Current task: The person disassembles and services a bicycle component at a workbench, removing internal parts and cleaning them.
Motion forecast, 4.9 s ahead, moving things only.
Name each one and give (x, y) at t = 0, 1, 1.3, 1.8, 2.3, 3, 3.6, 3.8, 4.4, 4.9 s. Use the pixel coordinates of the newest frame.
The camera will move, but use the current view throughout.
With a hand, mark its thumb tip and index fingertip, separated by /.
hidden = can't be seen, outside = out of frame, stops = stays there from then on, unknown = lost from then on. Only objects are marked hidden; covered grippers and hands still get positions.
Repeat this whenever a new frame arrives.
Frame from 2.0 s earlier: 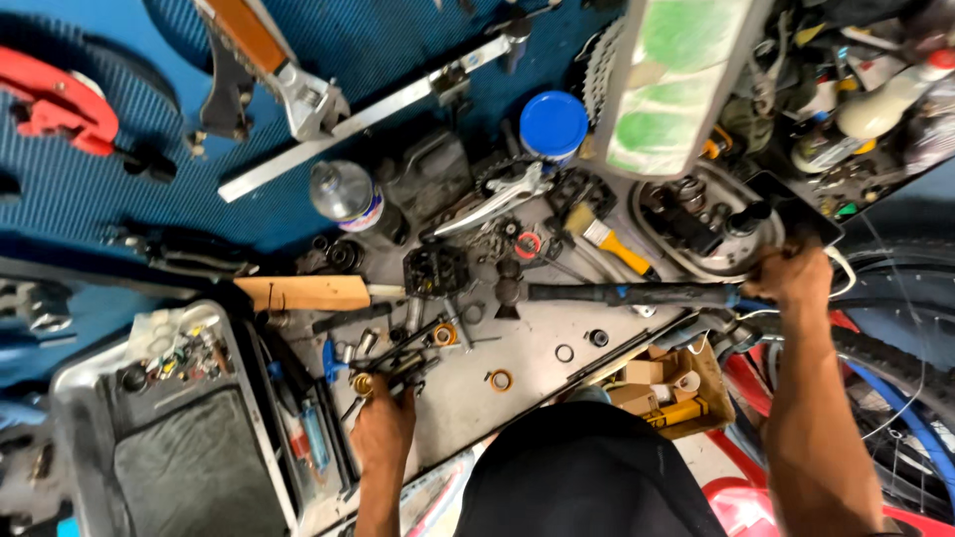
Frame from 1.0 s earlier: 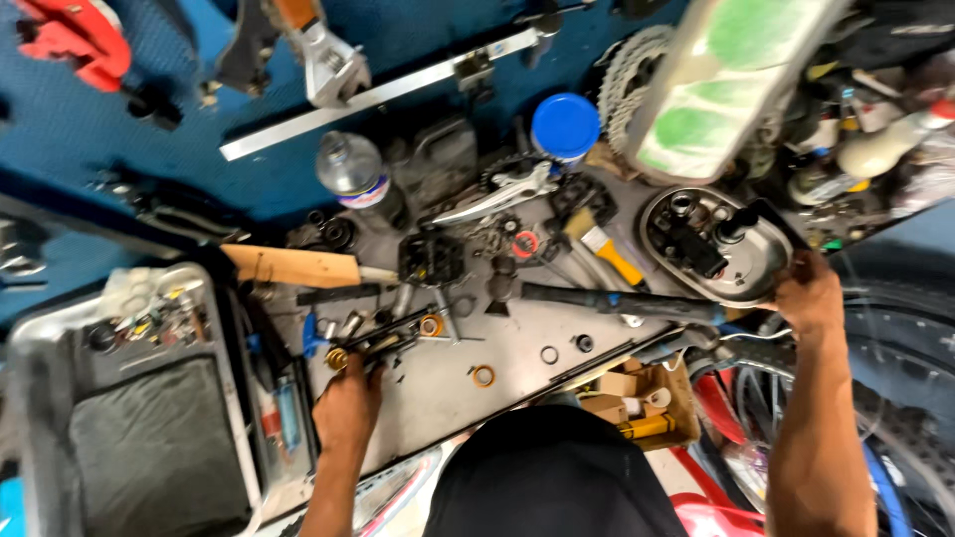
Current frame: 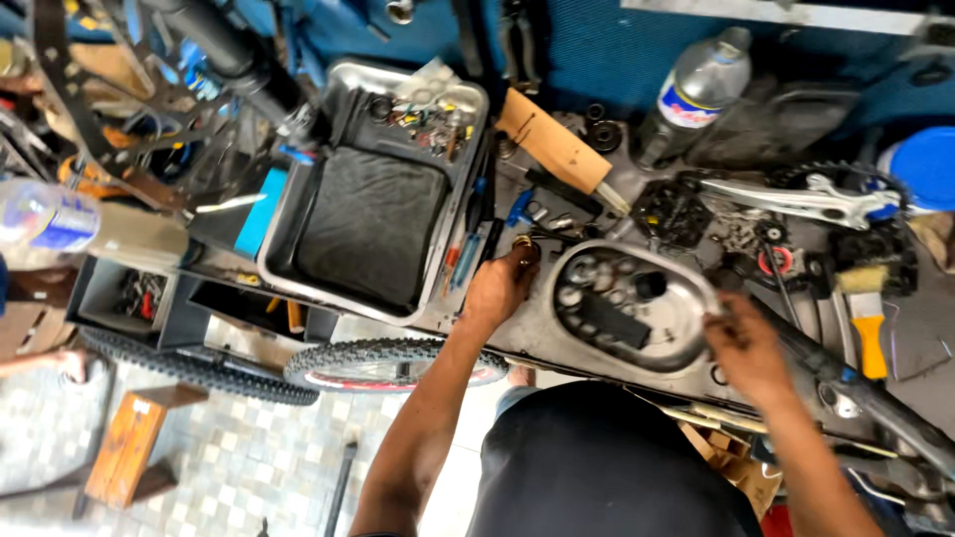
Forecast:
oval metal parts tray: (633, 307) (650, 342) (707, 336) (611, 340) (559, 315) stops
black shaft with gold cap: (561, 239) (581, 238) (581, 238) (581, 238) (581, 238) (581, 238) (566, 234) (565, 215) (583, 196) (583, 197)
left hand: (536, 269)/(530, 255) (567, 285)/(561, 260) (586, 299)/(588, 280) (531, 247)/(527, 230) (493, 300)/(486, 285) (497, 295)/(488, 284) (510, 247)/(510, 222) (517, 225)/(508, 207) (520, 193)/(537, 155) (512, 251)/(510, 253)
right hand: (709, 326)/(713, 298) (727, 360)/(731, 332) (788, 370)/(794, 336) (679, 347)/(679, 321) (616, 314)/(618, 292) (649, 277)/(654, 260) (607, 258)/(610, 236) (612, 255)/(614, 237) (642, 272)/(665, 257) (559, 248)/(558, 235)

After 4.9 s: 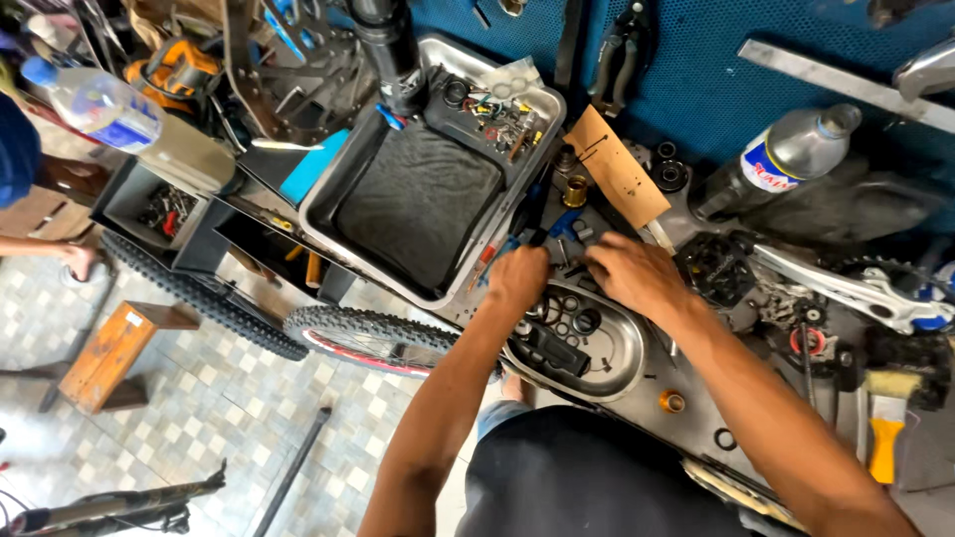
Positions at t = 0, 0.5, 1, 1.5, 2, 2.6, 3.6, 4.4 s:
short metal cylinder: (611, 282) (611, 282) (611, 282) (611, 282) (611, 282) (611, 282) (608, 269) (633, 279)
left hand: (540, 267)/(537, 267) (546, 259)/(548, 258) (552, 247)/(544, 243) (551, 255)/(549, 248) (557, 257)/(559, 254) (559, 259)/(553, 249) (591, 261)/(582, 252) (635, 363)/(638, 351)
right hand: (591, 275)/(592, 262) (578, 274)/(582, 265) (599, 242)/(596, 228) (570, 249)/(578, 239) (684, 231)/(672, 226) (662, 299)/(665, 286) (615, 290)/(624, 277) (638, 298)/(647, 285)

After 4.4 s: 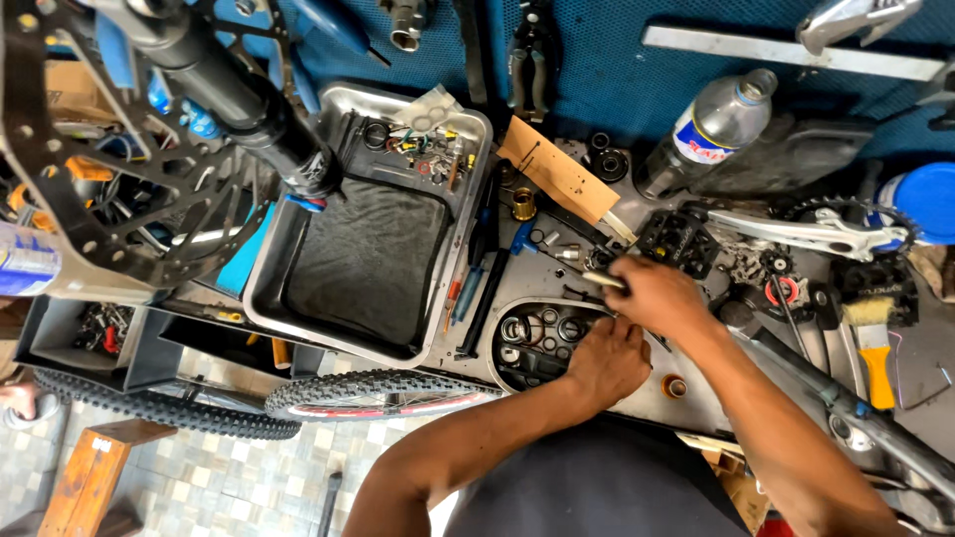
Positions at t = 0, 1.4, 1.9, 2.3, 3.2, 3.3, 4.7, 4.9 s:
short metal cylinder: (603, 279) hidden (590, 336) stops
left hand: (628, 361)/(627, 348) (612, 319)/(606, 312) (553, 282)/(563, 273) (547, 271)/(568, 262) (528, 266)/(528, 252) (523, 273)/(523, 258) (534, 286)/(546, 266) (564, 293)/(572, 274)
right hand: (612, 296)/(617, 279) (688, 295)/(701, 278) (687, 302)/(693, 283) (644, 307)/(641, 287) (622, 316)/(615, 298) (619, 310)/(618, 291) (658, 368)/(657, 358) (663, 382)/(663, 371)

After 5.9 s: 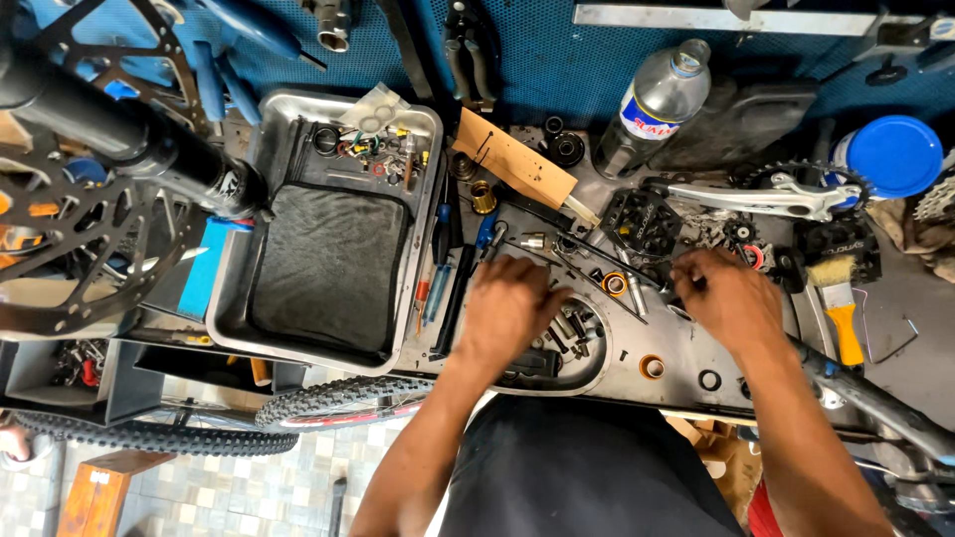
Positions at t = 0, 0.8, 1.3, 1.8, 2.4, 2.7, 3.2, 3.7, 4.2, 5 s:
left hand: (560, 295)/(541, 292) (470, 281)/(461, 265) (463, 285)/(454, 269) (434, 280)/(427, 266) (456, 292)/(440, 280) (449, 305)/(438, 296) (557, 306)/(547, 289) (826, 379)/(820, 354) (834, 351)/(830, 331) (836, 328)/(824, 309)
right hand: (681, 280)/(682, 265) (624, 297)/(628, 274) (571, 307)/(570, 287) (566, 317)/(569, 291) (621, 263)/(627, 248) (586, 271)/(597, 259) (579, 266)/(588, 238) (897, 363)/(910, 346) outside outside

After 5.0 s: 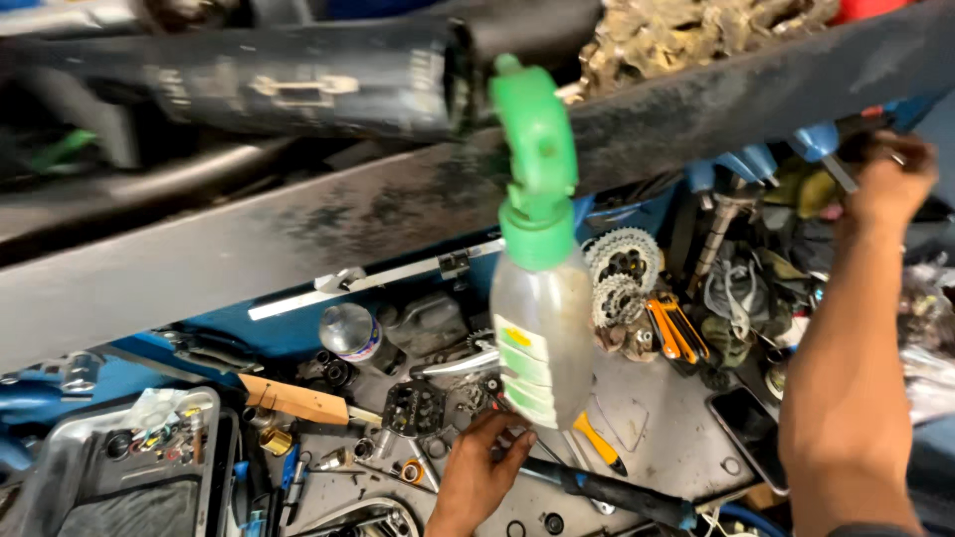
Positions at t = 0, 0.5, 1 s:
dirty olive-yellow rag: (813, 188) (573, 431) outside
left hand: (530, 435)/(523, 422) outside/(465, 458) outside
right hand: (874, 134)/(883, 132) (609, 376)/(606, 341) outside

